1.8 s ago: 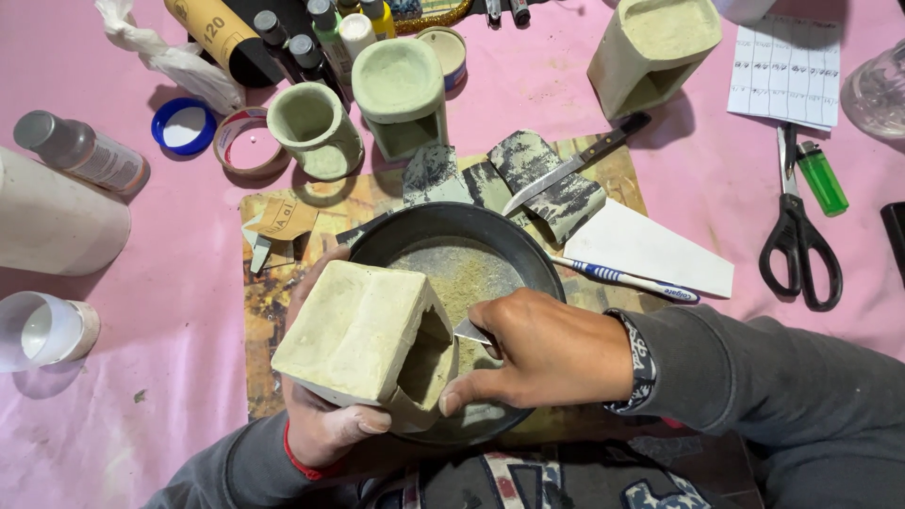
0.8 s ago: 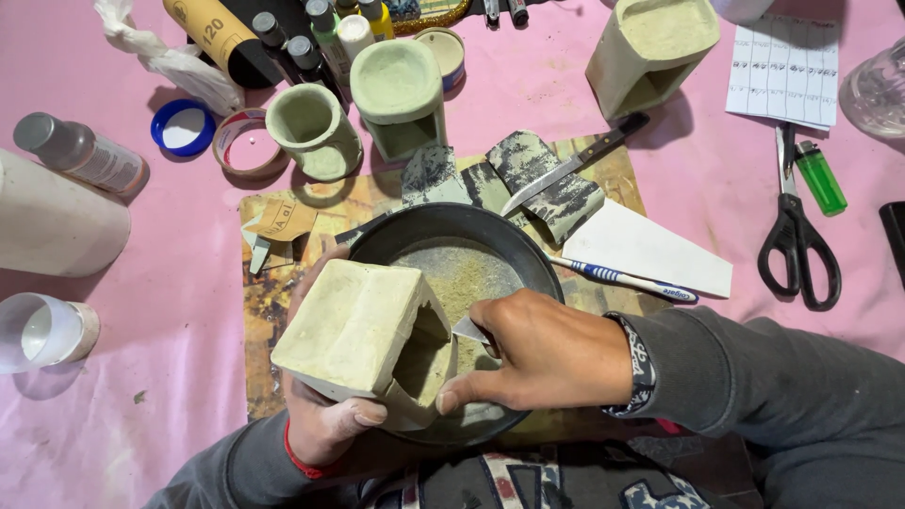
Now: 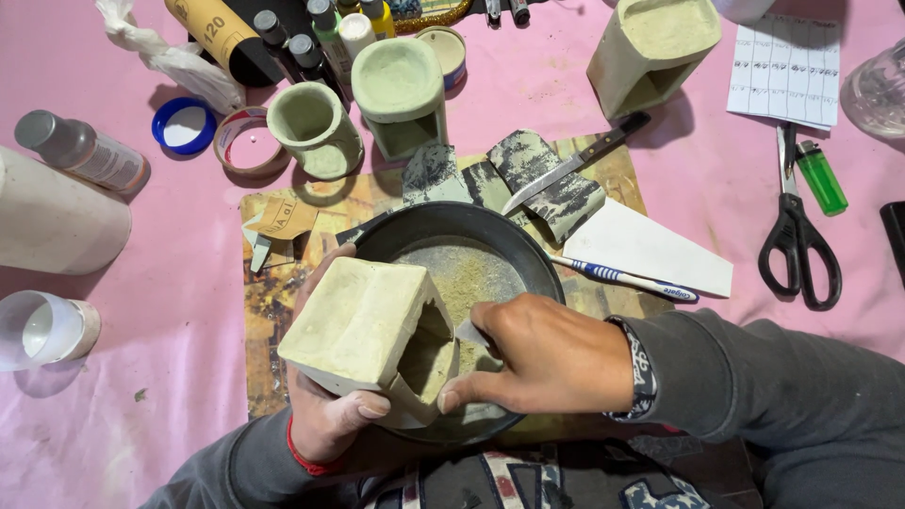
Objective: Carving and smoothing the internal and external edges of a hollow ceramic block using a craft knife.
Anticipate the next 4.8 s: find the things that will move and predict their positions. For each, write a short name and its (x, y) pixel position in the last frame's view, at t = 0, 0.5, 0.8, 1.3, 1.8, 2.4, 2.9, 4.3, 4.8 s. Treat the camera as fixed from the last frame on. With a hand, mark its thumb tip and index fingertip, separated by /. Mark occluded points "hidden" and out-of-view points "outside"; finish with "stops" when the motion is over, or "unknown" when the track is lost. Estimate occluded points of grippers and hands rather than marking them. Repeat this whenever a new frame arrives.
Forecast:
hollow pale green ceramic block: (369, 339) (367, 341) (367, 341) (371, 339) (370, 339) (371, 337) (383, 337) (379, 354) (388, 350)
red-handled craft knife: (474, 334) (474, 337) (474, 336) (476, 339) (475, 337) (472, 347) (477, 331) (484, 357) (469, 365)
left hand: (379, 404)/(343, 253) (377, 410)/(338, 254) (375, 410)/(339, 254) (379, 408)/(344, 254) (378, 407)/(344, 253) (376, 404)/(347, 250) (309, 314)/(386, 262) (281, 337)/(404, 262) (303, 312)/(404, 273)
right hand: (450, 409)/(497, 352) (449, 413)/(489, 355) (449, 415)/(498, 352) (449, 413)/(497, 357) (449, 414)/(496, 351) (452, 401)/(505, 369) (500, 344)/(500, 324) (471, 414)/(501, 356) (468, 414)/(486, 350)

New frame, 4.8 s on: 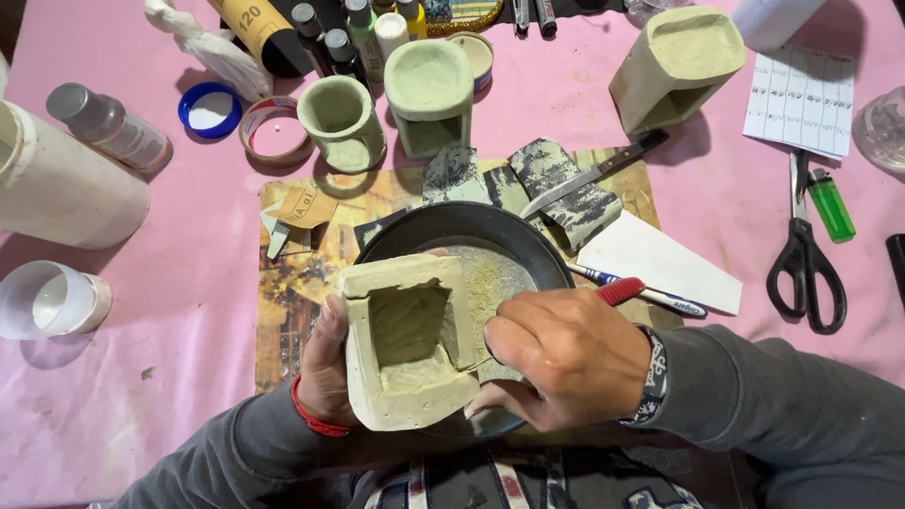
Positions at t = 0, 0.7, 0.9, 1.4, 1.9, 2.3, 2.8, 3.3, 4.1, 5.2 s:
hollow pale green ceramic block: (406, 341) (405, 340) (409, 337) (407, 336) (407, 337) (408, 334) (404, 332) (392, 334) (394, 331) (394, 324)
red-handled craft knife: (486, 361) (485, 354) (486, 354) (488, 353) (484, 354) (486, 354) (484, 351) (501, 356) (482, 354) (487, 329)
left hand: (329, 296)/(425, 267) (327, 294)/(420, 259) (334, 291)/(420, 270) (330, 293)/(405, 273) (332, 295)/(407, 267) (329, 295)/(396, 274) (327, 294)/(393, 273) (299, 304)/(406, 244) (314, 327)/(410, 238) (341, 340)/(394, 232)
right hand: (483, 409)/(505, 347) (478, 397)/(505, 342) (476, 395)/(509, 345) (469, 395)/(509, 342) (479, 395)/(503, 342) (477, 382)/(508, 344) (482, 381)/(502, 335) (507, 351)/(523, 339) (519, 361)/(508, 340) (493, 341)/(524, 341)

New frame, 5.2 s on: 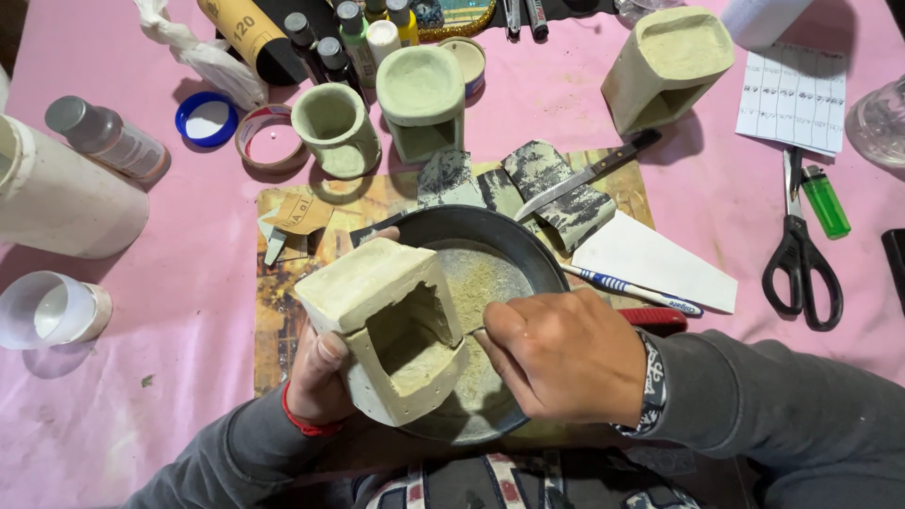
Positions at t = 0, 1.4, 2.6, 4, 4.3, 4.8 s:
hollow pale green ceramic block: (385, 329) (384, 329) (383, 338) (401, 344) (407, 356) (403, 353)
red-handled craft knife: (478, 332) (474, 332) (486, 315) (490, 309) (474, 313) (474, 307)
left hand: (331, 346)/(385, 238) (330, 337)/(384, 241) (289, 281)/(407, 250) (349, 301)/(410, 274) (371, 312)/(416, 283) (379, 315)/(405, 282)
right hand: (484, 344)/(515, 343) (482, 342)/(513, 343) (485, 336)/(510, 322) (500, 311)/(525, 317) (480, 315)/(513, 320) (490, 323)/(503, 316)

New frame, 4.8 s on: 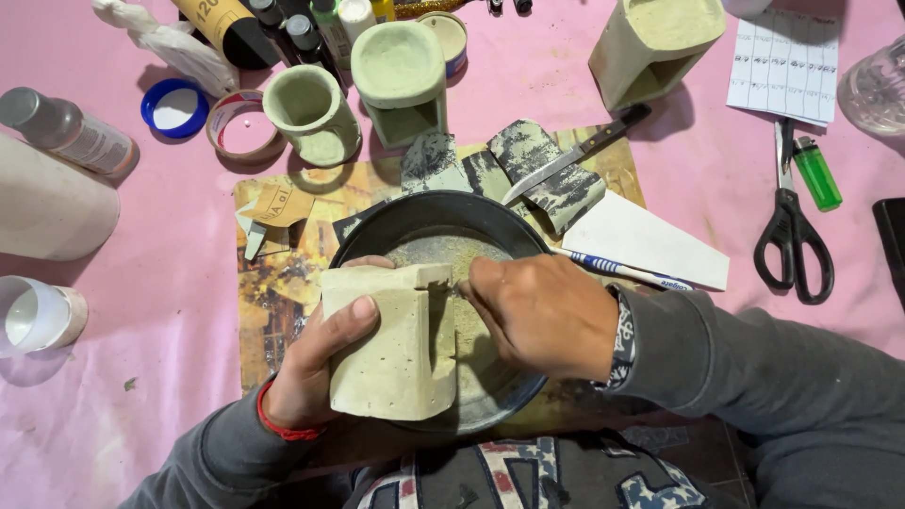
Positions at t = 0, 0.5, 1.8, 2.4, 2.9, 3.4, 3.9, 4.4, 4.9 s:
red-handled craft knife: (461, 290) (459, 294) (454, 313) (455, 290) (453, 307) (455, 299) (450, 309) (453, 304) (450, 313)
left hand: (361, 303)/(389, 267) (371, 306)/(391, 270) (374, 310)/(372, 255) (372, 311)/(383, 266) (373, 307)/(384, 265) (383, 314)/(387, 266) (375, 314)/(373, 254) (372, 317)/(378, 255) (377, 317)/(382, 261)
right hand: (477, 306)/(490, 298) (469, 306)/(491, 305) (477, 334)/(479, 320) (463, 308)/(479, 294) (477, 327)/(474, 311) (467, 326)/(484, 306) (477, 325)/(476, 314) (472, 325)/(480, 311) (470, 329)/(474, 319)

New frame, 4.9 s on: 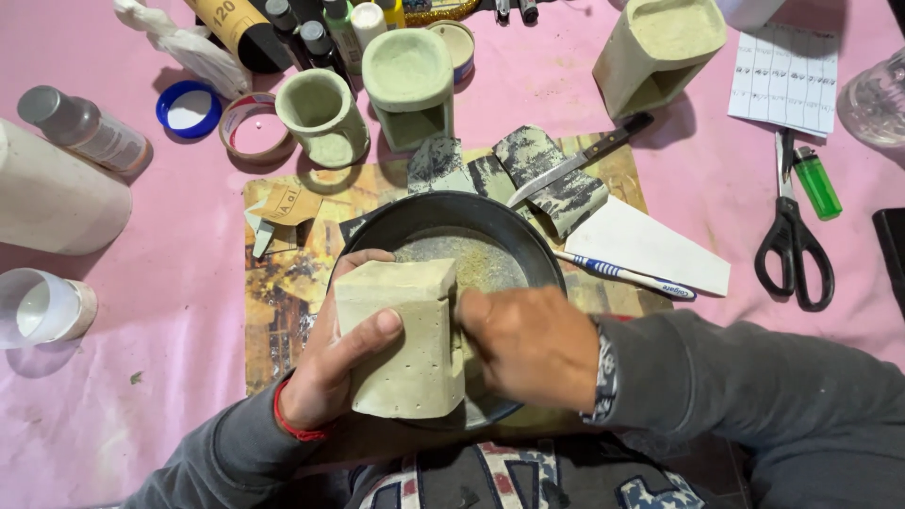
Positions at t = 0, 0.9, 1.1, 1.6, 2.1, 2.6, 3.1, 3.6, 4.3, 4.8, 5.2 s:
hollow pale green ceramic block: (400, 338) (391, 336) (387, 319) (428, 284) (398, 302) (410, 316) (409, 315) (402, 312) (393, 332) (400, 331) (409, 311)
red-handled craft knife: (458, 317) (466, 297) (466, 308) (492, 290) (484, 300) (472, 287) (468, 313) (503, 273) (498, 291) (504, 283) (509, 318)
left hand: (388, 318)/(392, 264) (375, 315)/(389, 258) (379, 320)/(373, 240) (442, 353)/(395, 206) (357, 264)/(404, 221) (399, 297)/(405, 234) (401, 292)/(402, 234) (356, 254)/(407, 259) (344, 297)/(416, 242) (343, 257)/(410, 250) (345, 251)/(413, 257)
right hand: (477, 333)/(482, 324) (481, 317)/(494, 301) (489, 329)/(486, 315) (534, 316)/(524, 288) (512, 316)/(521, 305) (490, 314)/(496, 293) (491, 343)/(494, 327) (520, 292)/(542, 286) (543, 311)/(526, 294) (514, 308)/(540, 286) (491, 368)/(466, 225)

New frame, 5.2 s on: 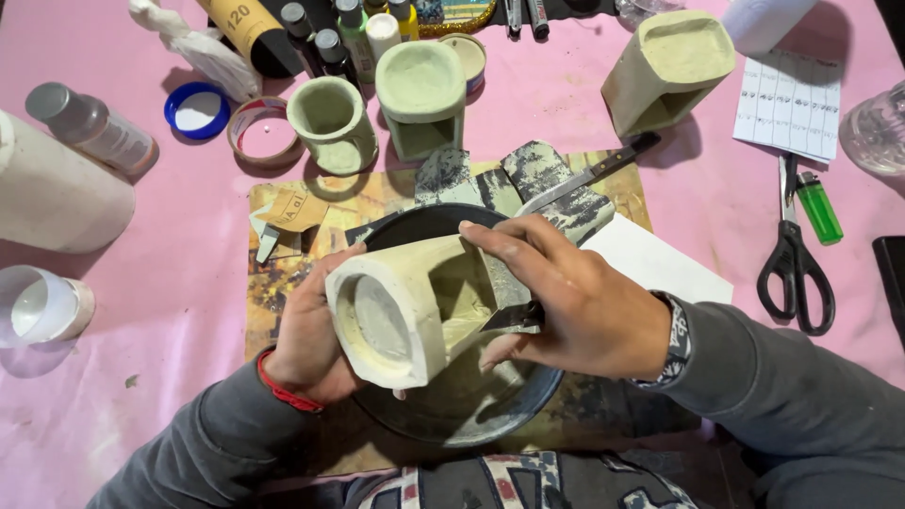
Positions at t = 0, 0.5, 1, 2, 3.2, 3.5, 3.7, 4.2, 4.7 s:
hollow pale green ceramic block: (410, 310) (424, 263) (386, 259) (382, 362) (383, 357) (396, 346) (385, 347) stops
red-handled craft knife: (509, 320) (535, 312) (493, 321) (481, 315) (476, 336) (471, 323) stops
left hand: (348, 248)/(416, 257) (247, 277)/(439, 247) (346, 310)/(391, 241) (437, 435)/(431, 358) (445, 433)/(437, 372) (447, 418)/(437, 350) (444, 423)/(436, 367) (445, 425)/(444, 383) (446, 424)/(439, 355)
right hand: (490, 370)/(470, 225) (477, 361)/(490, 224) (466, 372)/(483, 245) (496, 317)/(526, 329) (487, 335)/(512, 354) (481, 343)/(500, 359) (482, 327)/(508, 345) (476, 329)/(501, 345) (480, 340)/(499, 351)

